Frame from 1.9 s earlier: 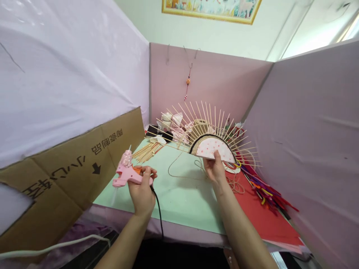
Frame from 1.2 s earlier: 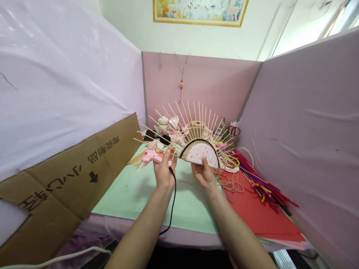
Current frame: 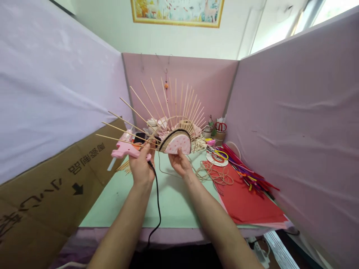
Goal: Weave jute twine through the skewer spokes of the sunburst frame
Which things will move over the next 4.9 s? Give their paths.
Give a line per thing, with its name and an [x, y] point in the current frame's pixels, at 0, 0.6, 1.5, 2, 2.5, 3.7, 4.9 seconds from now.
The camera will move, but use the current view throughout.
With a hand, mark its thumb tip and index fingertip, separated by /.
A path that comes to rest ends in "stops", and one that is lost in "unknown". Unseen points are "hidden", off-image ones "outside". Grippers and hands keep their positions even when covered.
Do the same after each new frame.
sunburst frame with skewer spokes: [176, 134] [176, 137] [181, 137] [184, 139] [186, 140] stops
pink hot glue gun: [127, 149] [124, 155] [127, 179] [136, 182] [145, 186] [144, 184] [142, 181]
left hand: [151, 144]/[142, 143] [145, 146]/[138, 147] [140, 182]/[140, 181] unknown
right hand: [177, 146]/[178, 144] [178, 149]/[178, 146] [181, 149]/[183, 148] [183, 149]/[183, 146] stops

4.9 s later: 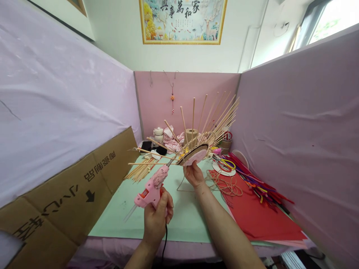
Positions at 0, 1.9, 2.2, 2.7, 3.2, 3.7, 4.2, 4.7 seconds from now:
pink hot glue gun: [153, 189] [161, 194] [164, 193] [164, 193] [164, 192] [164, 193] [161, 195] [140, 190]
left hand: [166, 191]/[167, 201] [171, 197]/[167, 194] [171, 197]/[167, 189] [170, 196]/[165, 193] [169, 196]/[165, 195] [169, 195]/[166, 197] [168, 197]/[162, 195] [143, 197]/[137, 191]

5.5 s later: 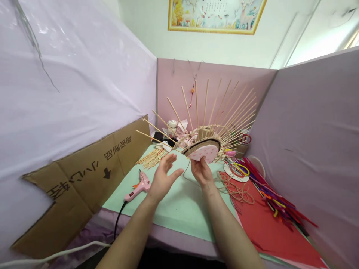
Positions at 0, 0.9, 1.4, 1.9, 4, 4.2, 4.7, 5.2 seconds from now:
sunburst frame with skewer spokes: [203, 143] [198, 142] [192, 140] [191, 141] [199, 140] [206, 141] [210, 114] [206, 139]
loose jute twine strand: [237, 191] [237, 191] [213, 173] [184, 153] [194, 156] [201, 158] [218, 169] [206, 164]
left hand: [182, 169]/[174, 155] [191, 153]/[192, 147] [185, 150]/[184, 146] [187, 155]/[190, 153] [199, 153]/[199, 145] [205, 154]/[206, 151] [205, 132]/[205, 125] [194, 152]/[199, 140]
right hand: [201, 154]/[202, 152] [199, 154]/[194, 155] [210, 167]/[210, 167] [178, 154]/[178, 146] [197, 163]/[192, 158] [204, 165]/[204, 159] [224, 167]/[231, 161] [206, 168]/[207, 166]

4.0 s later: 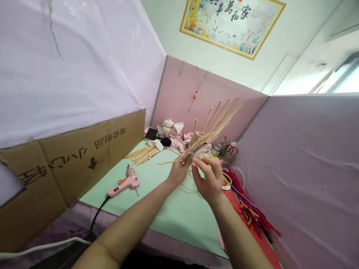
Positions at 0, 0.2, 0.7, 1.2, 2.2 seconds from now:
sunburst frame with skewer spokes: [197, 145] [205, 146] [217, 122] [205, 145] [204, 152]
loose jute twine strand: [192, 160] [201, 163] [221, 176] [205, 170] [200, 173]
left hand: [195, 157]/[196, 150] [202, 159]/[203, 157] [210, 138]/[209, 131] [191, 155]/[198, 144] [193, 165]/[197, 153]
right hand: [195, 166]/[193, 161] [202, 169]/[205, 164] [223, 175]/[233, 170] [203, 173]/[206, 171] [199, 180]/[200, 176]

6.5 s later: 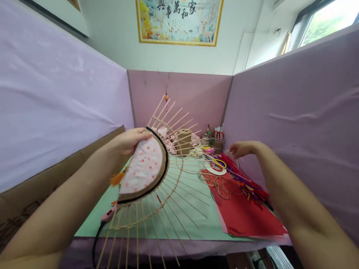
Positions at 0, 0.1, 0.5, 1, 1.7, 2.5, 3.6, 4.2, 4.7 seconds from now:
sunburst frame with skewer spokes: [158, 172] [159, 176] [163, 187] [162, 188] [162, 187] [160, 190] stops
loose jute twine strand: [218, 179] [217, 179] [179, 139] [167, 143] [218, 145] [178, 143] [192, 119] [188, 124] [198, 129]
left hand: [154, 136]/[151, 136] [160, 143]/[155, 143] [162, 155]/[160, 151] [160, 142]/[162, 148] [159, 143]/[163, 143] [157, 134]/[163, 143] [159, 137]/[163, 140] stops
right hand: [229, 147]/[232, 144] [230, 152]/[231, 148] [178, 137]/[180, 140] [168, 143]/[169, 145] [233, 148]/[232, 147] [180, 145]/[180, 144] [201, 113]/[205, 115] [192, 117]/[198, 119] [208, 127]/[211, 128]

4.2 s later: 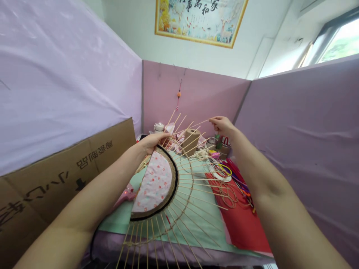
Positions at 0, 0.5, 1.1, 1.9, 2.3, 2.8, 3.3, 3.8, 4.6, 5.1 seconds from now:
loose jute twine strand: [200, 124] [212, 130] [210, 128] [211, 133] [207, 150] [206, 134] [175, 138] [174, 136] [201, 140] hidden
left hand: [171, 135]/[173, 137] [169, 134]/[175, 136] [169, 134]/[175, 136] [168, 130]/[175, 137] [161, 124]/[175, 135] [166, 126]/[177, 136] [167, 124]/[174, 136] [169, 124]/[173, 135] [173, 136]/[170, 137] [172, 137]/[177, 135]
right hand: [206, 118]/[212, 120] [225, 130]/[226, 132] [219, 126]/[220, 129] [220, 132]/[221, 134] [207, 150]/[210, 152] [207, 136]/[205, 135] [178, 137]/[176, 139] [178, 137]/[174, 137] [207, 135]/[204, 136] unknown

